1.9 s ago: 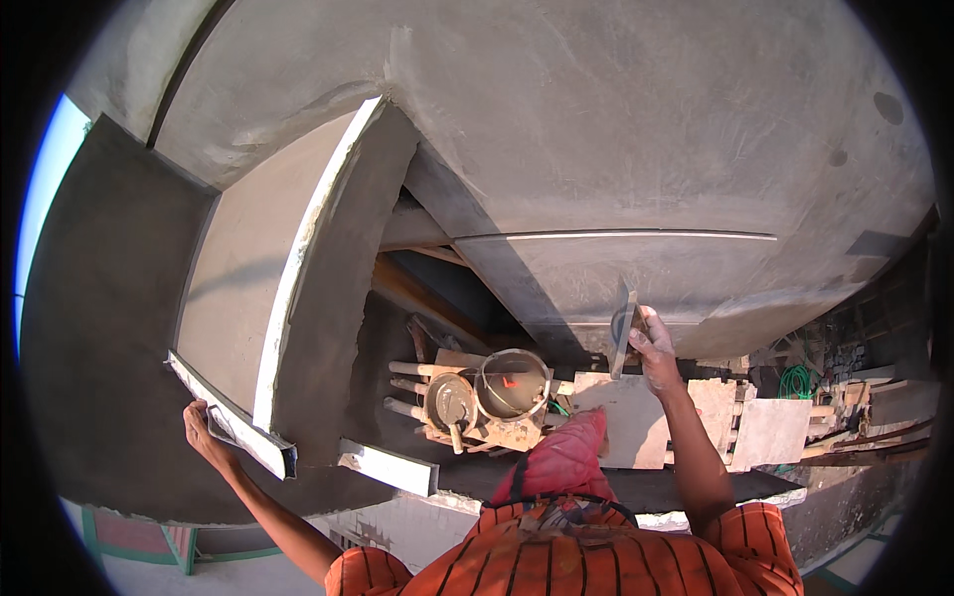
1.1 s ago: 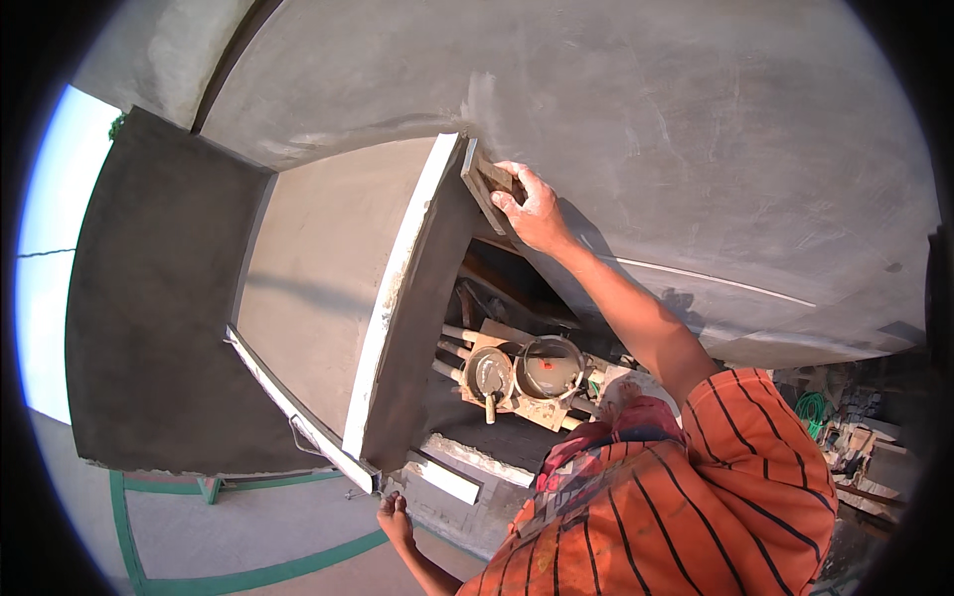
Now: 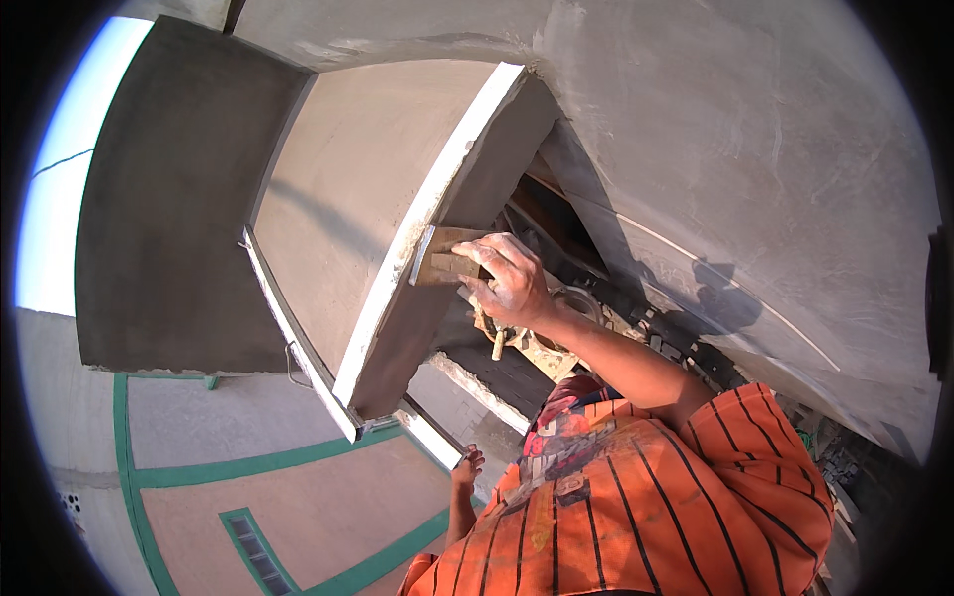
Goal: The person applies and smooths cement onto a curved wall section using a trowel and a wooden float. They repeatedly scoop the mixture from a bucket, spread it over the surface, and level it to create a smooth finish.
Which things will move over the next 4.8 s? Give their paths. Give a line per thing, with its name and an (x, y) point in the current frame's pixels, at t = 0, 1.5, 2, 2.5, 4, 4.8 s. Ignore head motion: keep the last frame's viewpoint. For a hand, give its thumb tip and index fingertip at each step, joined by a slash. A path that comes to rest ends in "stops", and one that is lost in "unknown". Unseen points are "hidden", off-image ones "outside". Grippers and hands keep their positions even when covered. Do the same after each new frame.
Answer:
wooden float: (450, 256) (559, 331) (614, 307) (612, 301) (633, 301) (592, 338)
long aluminium straightedge: (419, 221) (419, 221) (422, 213) (424, 212) (192, 246) (466, 556)
left hand: (477, 451)/(476, 445) (322, 329)/(304, 302) (402, 279)/(383, 250) (401, 283)/(381, 257) (205, 396)/(186, 372) (463, 558)/(465, 550)
right hand: (475, 272)/(466, 244) (576, 351)/(571, 327) (625, 326)/(625, 299) (623, 320)/(622, 294) (637, 304)/(632, 283) (599, 328)/(586, 327)

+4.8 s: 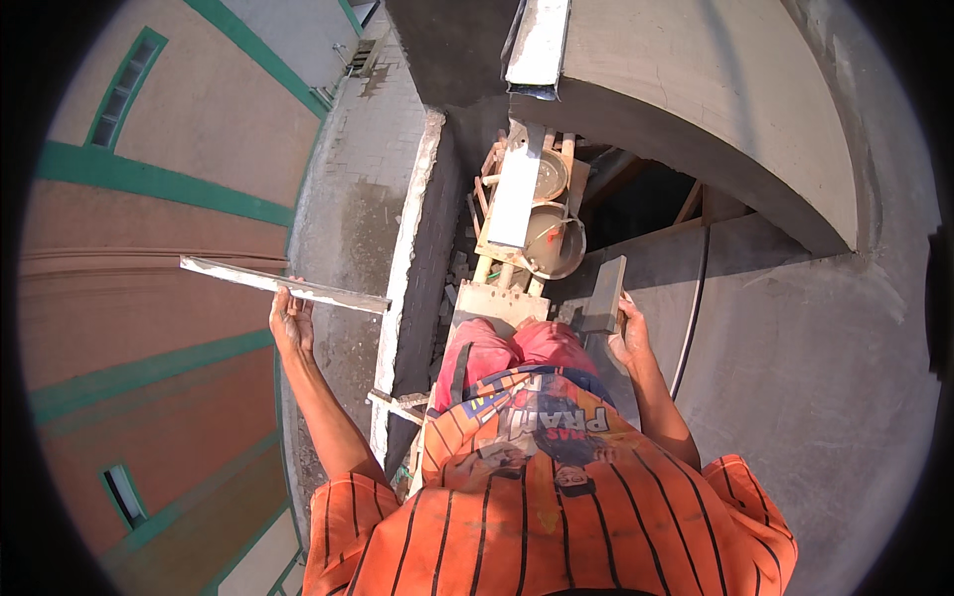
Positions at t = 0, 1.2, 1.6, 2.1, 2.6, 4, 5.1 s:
wooden float: (604, 297) (549, 245) (573, 255) (623, 276) (635, 270) (606, 86) (612, 80)
long aluminium straightedge: (283, 285) (505, 261) (518, 272) stops
left hand: (282, 285)/(287, 277) (525, 278)/(512, 279) (524, 291)/(510, 289) (464, 388)/(460, 391) (442, 255)/(431, 250) (491, 166)/(533, 183) (491, 161)/(536, 177)
right hand: (619, 302)/(608, 286) (541, 247)/(543, 232) (579, 251)/(574, 249) (627, 263)/(619, 261) (649, 270)/(657, 257) (614, 136)/(616, 85) (608, 116)/(613, 77)

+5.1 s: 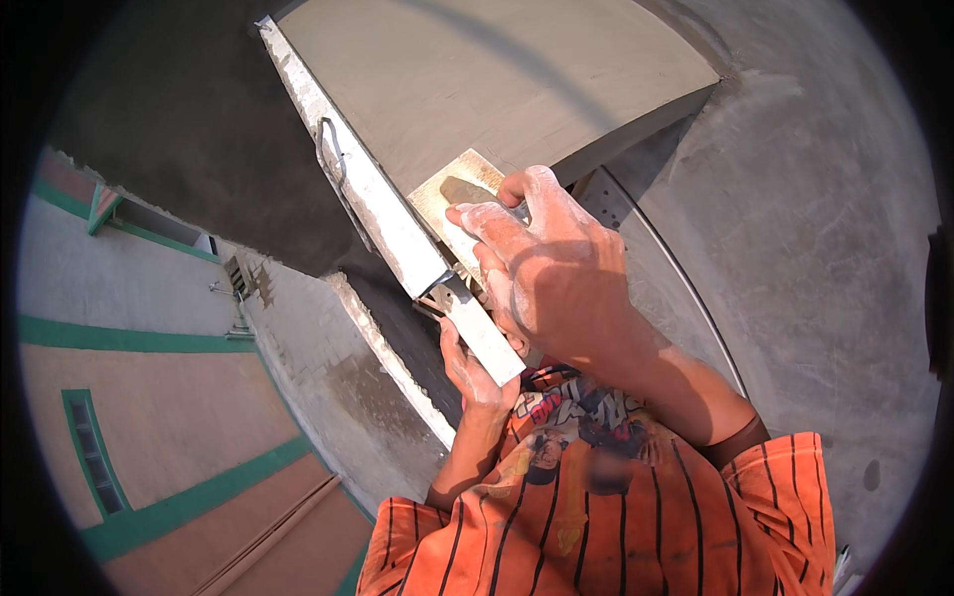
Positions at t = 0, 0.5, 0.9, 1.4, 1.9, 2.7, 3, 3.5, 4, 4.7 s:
wooden float: (470, 209) (478, 204) (498, 200) (520, 186) (729, 67) (665, 74) (661, 68) (634, 58) (618, 59) (597, 76)
left hand: (433, 320)/(473, 297) (432, 322)/(474, 293) (437, 321)/(480, 298) (436, 324)/(478, 297) (434, 322)/(477, 296) (433, 329)/(476, 300) (439, 328)/(483, 302) (422, 325)/(456, 305) (401, 333)/(428, 310) (400, 323)/(426, 299)
right hand: (494, 239)/(470, 209) (513, 212)/(487, 183) (539, 221)/(514, 195) (554, 211)/(531, 182) (740, 60)/(741, 50) (679, 73)/(674, 42) (673, 65)/(678, 41) (644, 68)/(649, 38) (624, 54)/(634, 29) (604, 70)/(620, 43)

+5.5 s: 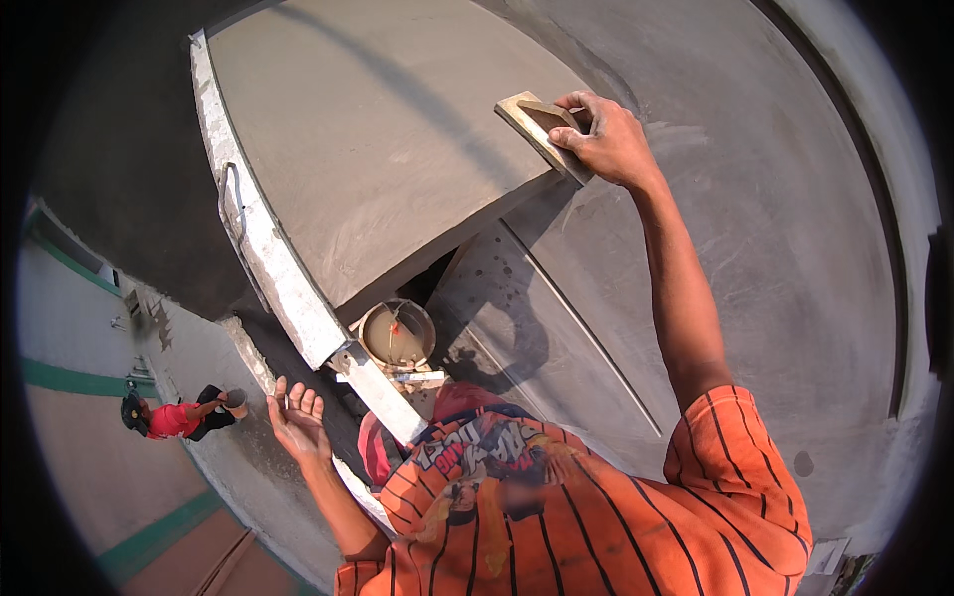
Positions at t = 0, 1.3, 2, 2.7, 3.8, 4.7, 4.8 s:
wooden float: (543, 134) (410, 165) (616, 93) (585, 168) (452, 473) (316, 323) (314, 314)
trowel with pale wooden handle: (322, 329) (322, 329) (322, 329) (322, 329) (328, 320) (345, 324) (345, 324)
left hand: (267, 398)/(282, 381) (278, 402)/(289, 386) (286, 428)/(292, 418) (324, 396)/(329, 391) (314, 353)/(303, 343) (401, 455)/(385, 442) (401, 459)/(386, 445)
right hand: (556, 135)/(567, 110) (429, 172)/(439, 123) (623, 87)/(630, 78) (588, 137)/(587, 105) (463, 466)/(450, 464) (320, 320)/(326, 318) (317, 314)/(325, 316)

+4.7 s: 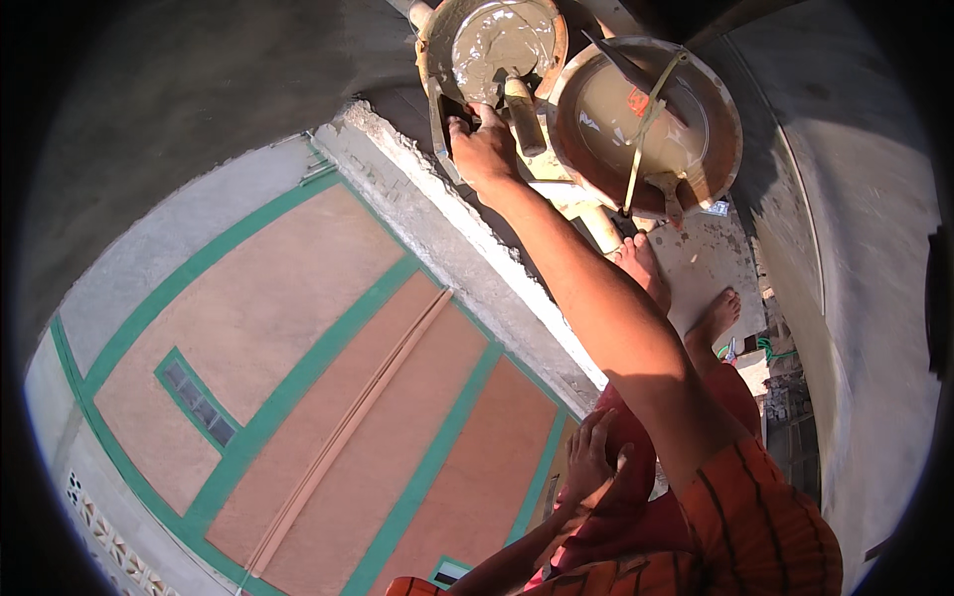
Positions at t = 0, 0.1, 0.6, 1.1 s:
wooden float: (446, 128) (440, 99) (435, 108) hidden
left hand: (633, 446)/(612, 410) (631, 438)/(613, 404) (631, 425)/(615, 392) (635, 390)/(612, 363)
right hand: (450, 120)/(468, 105) (446, 99)/(468, 92) (466, 104)/(450, 98) unknown

